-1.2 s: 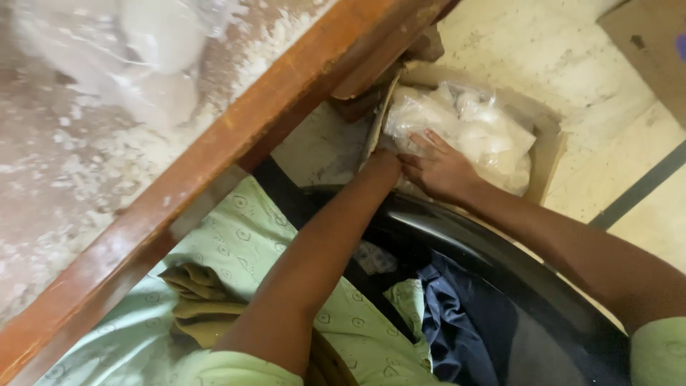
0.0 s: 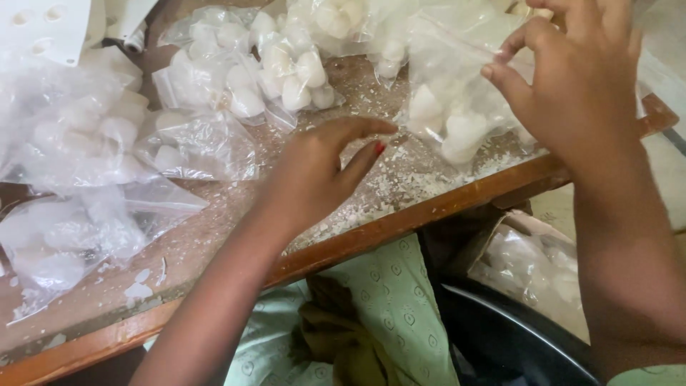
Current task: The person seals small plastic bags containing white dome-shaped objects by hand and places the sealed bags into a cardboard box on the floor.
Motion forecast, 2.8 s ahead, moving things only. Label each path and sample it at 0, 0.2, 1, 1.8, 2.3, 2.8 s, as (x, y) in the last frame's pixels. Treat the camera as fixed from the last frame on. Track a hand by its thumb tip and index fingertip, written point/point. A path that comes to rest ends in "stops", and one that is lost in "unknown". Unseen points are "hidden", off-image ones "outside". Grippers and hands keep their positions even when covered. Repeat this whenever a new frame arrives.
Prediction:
small clear plastic bag of four white domes: (459, 91) (441, 99) (340, 146) (339, 145) (343, 141) (341, 140)
left hand: (386, 149)/(393, 129) (364, 107)/(320, 31) (333, 200)/(332, 186) (321, 183)/(320, 168) (327, 180)/(330, 170) (325, 166)/(330, 158)
right hand: (488, 77)/(514, 63) (471, 49)/(487, 42) (394, 186)/(385, 181) (361, 195)/(364, 177) (372, 181)/(370, 169) (382, 159)/(387, 154)

